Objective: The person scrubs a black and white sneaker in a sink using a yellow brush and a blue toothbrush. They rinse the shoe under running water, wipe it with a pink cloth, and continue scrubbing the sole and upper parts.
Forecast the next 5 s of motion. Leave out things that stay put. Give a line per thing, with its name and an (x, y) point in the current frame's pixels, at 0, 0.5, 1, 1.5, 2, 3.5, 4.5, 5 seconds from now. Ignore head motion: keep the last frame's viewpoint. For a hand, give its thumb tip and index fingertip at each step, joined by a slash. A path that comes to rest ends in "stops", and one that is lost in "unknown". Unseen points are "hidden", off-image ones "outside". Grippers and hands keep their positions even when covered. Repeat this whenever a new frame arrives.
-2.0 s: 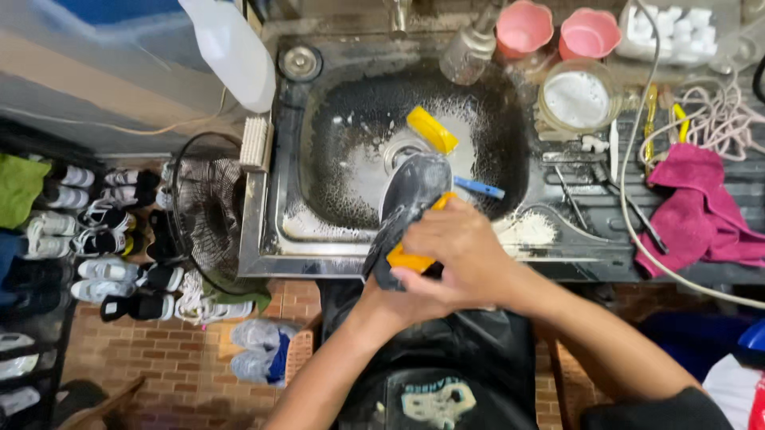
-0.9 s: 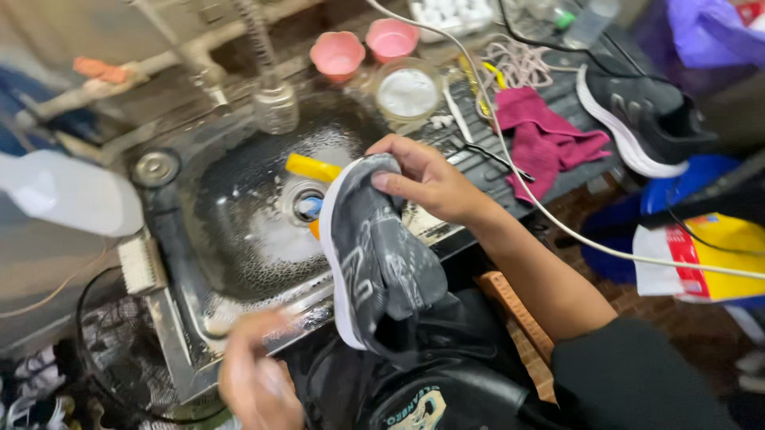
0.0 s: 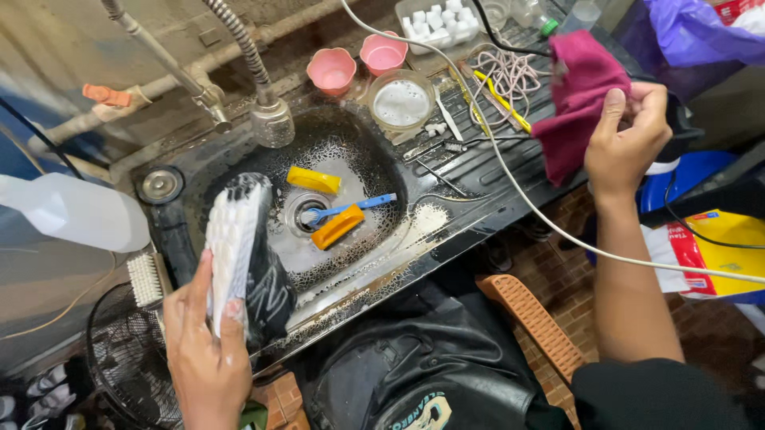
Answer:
black and white sneaker: (249, 263) (269, 261) (302, 296) (266, 269) (196, 266) (197, 270) (266, 282) (267, 288)
pink cloth: (578, 102) (468, 221) (297, 213) (339, 187) (302, 242) (340, 251) (369, 235) (300, 229)
left hand: (229, 308)/(205, 262) (237, 300)/(233, 271) (256, 330)/(264, 285) (241, 310)/(231, 277) (197, 317)/(167, 282) (190, 317)/(195, 274) (237, 330)/(232, 288) (253, 336)/(257, 299)
right hand: (633, 92)/(633, 103) (504, 193)/(485, 176) (304, 204)/(291, 195) (346, 193)/(331, 171) (329, 252)/(307, 258) (368, 266)/(349, 271) (363, 259)/(370, 235) (323, 331)/(290, 278)

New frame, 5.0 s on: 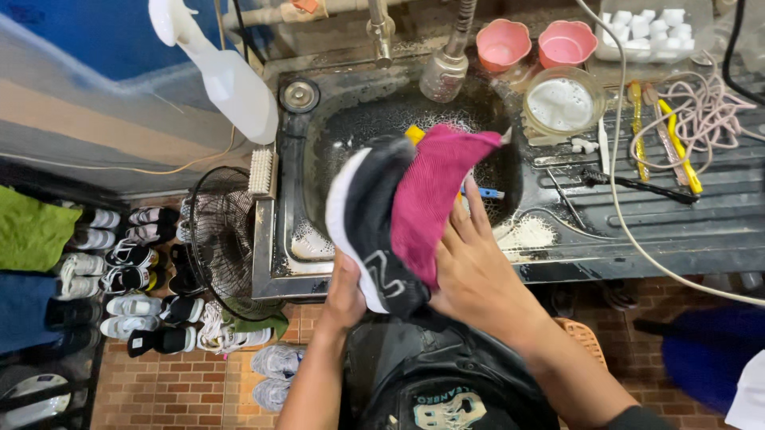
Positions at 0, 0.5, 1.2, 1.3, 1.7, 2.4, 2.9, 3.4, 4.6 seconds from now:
black and white sneaker: (368, 229) (371, 229) (331, 228) (330, 228) (373, 249) (391, 264) (399, 273) (392, 266) (364, 214)
pink cloth: (433, 191) (416, 257) (495, 257) (526, 251) (423, 237) (466, 204) (489, 189) (482, 198) (492, 255)
left hand: (343, 265)/(354, 234) (346, 274)/(348, 234) (306, 265)/(340, 232) (303, 265)/(337, 230) (351, 285)/(367, 243) (357, 275)/(392, 260) (361, 288)/(386, 261) (351, 275)/(380, 260) (328, 253)/(329, 210)
right hand: (418, 294)/(417, 233) (407, 309)/(401, 299) (540, 286)/(502, 264) (662, 273)/(558, 203) (417, 250)/(416, 239) (468, 206)/(475, 197) (523, 184)/(518, 174) (507, 197)/(506, 191) (458, 212)/(422, 200)

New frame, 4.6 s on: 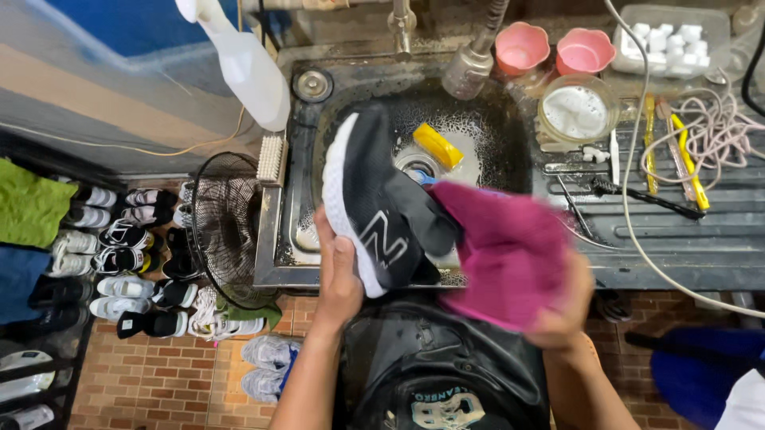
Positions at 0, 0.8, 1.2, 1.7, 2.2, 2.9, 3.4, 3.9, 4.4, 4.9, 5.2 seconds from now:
black and white sneaker: (377, 205) (326, 182) (341, 185) (336, 182) (360, 187) (361, 206) (367, 208) (382, 224) (404, 258) (364, 300) (390, 295)
pink cloth: (507, 253) (506, 227) (436, 246) (436, 239) (420, 243) (414, 249) (456, 244) (485, 228) (508, 244) (432, 236) (440, 216)
left hand: (339, 243)/(340, 199) (312, 234)/(291, 202) (336, 231)/(320, 209) (325, 216)/(356, 184) (352, 213)/(383, 197) (345, 230)/(376, 207) (347, 242)/(385, 213) (352, 262)/(351, 229) (364, 274)/(376, 242) (368, 292)/(410, 319) (363, 284)/(399, 276)
right hand: (476, 208)/(438, 194) (502, 255)/(514, 222) (449, 239)/(459, 232) (456, 268)/(451, 261) (437, 280)/(433, 269) (417, 274)/(419, 269) (479, 257)/(464, 238) (452, 260)/(470, 247) (494, 257)/(501, 250) (434, 290)/(425, 246) (458, 243)/(442, 223)

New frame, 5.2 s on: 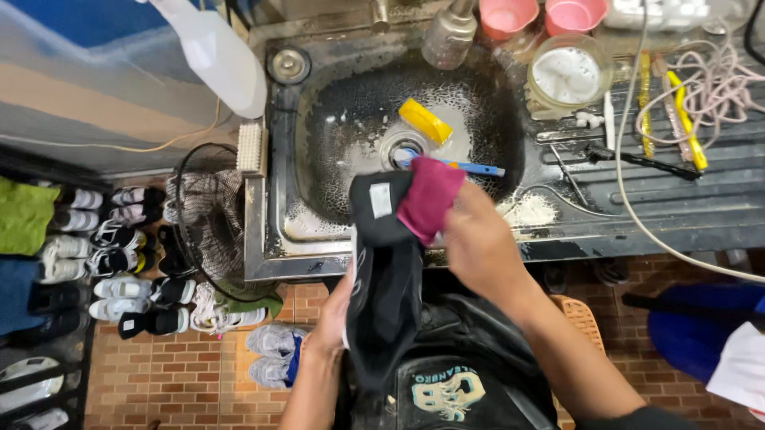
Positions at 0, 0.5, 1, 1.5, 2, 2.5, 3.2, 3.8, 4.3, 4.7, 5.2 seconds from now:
black and white sneaker: (385, 281) (402, 286) (408, 303) (401, 259) (413, 276) (373, 243) (257, 251) (211, 253) (232, 138) (199, 126) (177, 122)
pink cloth: (430, 198) (448, 190) (424, 199) (450, 185) (519, 180) (746, 239) (715, 205) stops
white spray bottle: (222, 60) (222, 60) (222, 60) (222, 60) (222, 60) (222, 60) (222, 60) (202, 29) (348, 175) (364, 199) (364, 200)
left hand: (356, 272)/(394, 261) (367, 282)/(384, 250) (370, 283)/(388, 247) (357, 265)/(376, 234) (375, 261)/(405, 255) (340, 263)/(390, 242) (255, 332)/(243, 245) (229, 314)/(201, 253) (250, 193)/(205, 135) (259, 198)/(170, 140) (265, 212)/(148, 152)
right hand: (451, 225)/(433, 205) (463, 206)/(462, 190) (433, 236)/(421, 235) (474, 219)/(468, 209) (512, 184)/(520, 178) outside (246, 109)/(253, 50) outside (286, 203)/(321, 182) (299, 255)/(326, 221) (296, 245)/(322, 211)

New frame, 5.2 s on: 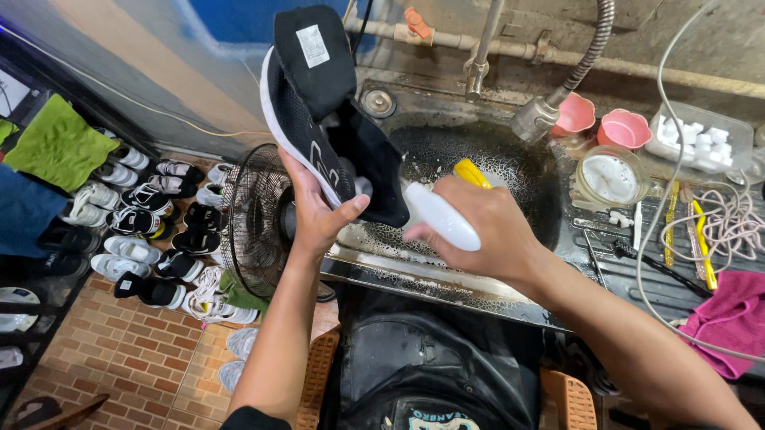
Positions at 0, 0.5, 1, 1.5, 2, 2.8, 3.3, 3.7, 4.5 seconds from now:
black and white sneaker: (329, 122) (284, 160) (282, 244) (285, 228) (311, 223) (318, 241) (386, 165) (456, 81) (454, 110)
white spray bottle: (442, 225) (437, 197) (334, 62) (349, 79) stops
blue long-handled brush: (526, 218) (526, 218) (526, 218) (526, 218) (474, 211) (434, 124) (550, 187) (554, 184) (570, 201)
left hand: (364, 208)/(293, 136) (324, 227)/(252, 176) (301, 298)/(258, 248) (298, 293)/(263, 248) (325, 286)/(286, 236) (340, 307)/(292, 250) (382, 219)/(381, 171) (438, 127)/(451, 91) (446, 140)/(447, 105)
right hand: (404, 237)/(425, 218) (379, 182)/(398, 173) (300, 6)/outside (347, 77)/(373, 49) (506, 234)/(502, 226) (453, 148)/(457, 111) (572, 224)/(569, 210) (566, 222)/(544, 213) (583, 245)/(584, 237)

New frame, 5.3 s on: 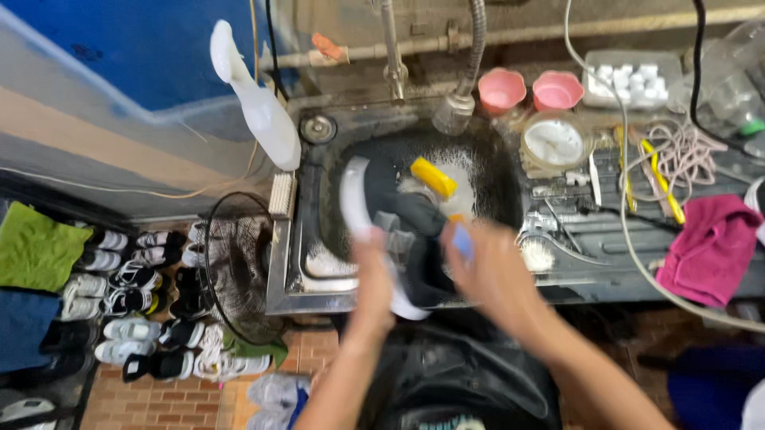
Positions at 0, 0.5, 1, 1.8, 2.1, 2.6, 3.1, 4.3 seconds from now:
black and white sneaker: (394, 236) (367, 232) (419, 282) (432, 299) (430, 302) (414, 263) (392, 251) (390, 255)
blue long-handled brush: (461, 241) (425, 270) (426, 287) (416, 298) (409, 303) (418, 299) (425, 267) (422, 235)
left hand: (360, 210)/(350, 217) (350, 229)/(359, 228) (404, 254)/(428, 264) (419, 263)/(446, 278) (431, 281)/(464, 301) (385, 248)/(409, 242) (358, 240)/(357, 229) (356, 267)/(342, 260)
right hand: (446, 250)/(443, 245) (454, 275)/(451, 270) (481, 251)/(464, 255) (446, 294)/(453, 303) (467, 270)/(466, 291) (505, 265)/(463, 269) (485, 250)/(471, 255) (440, 272)/(438, 265)

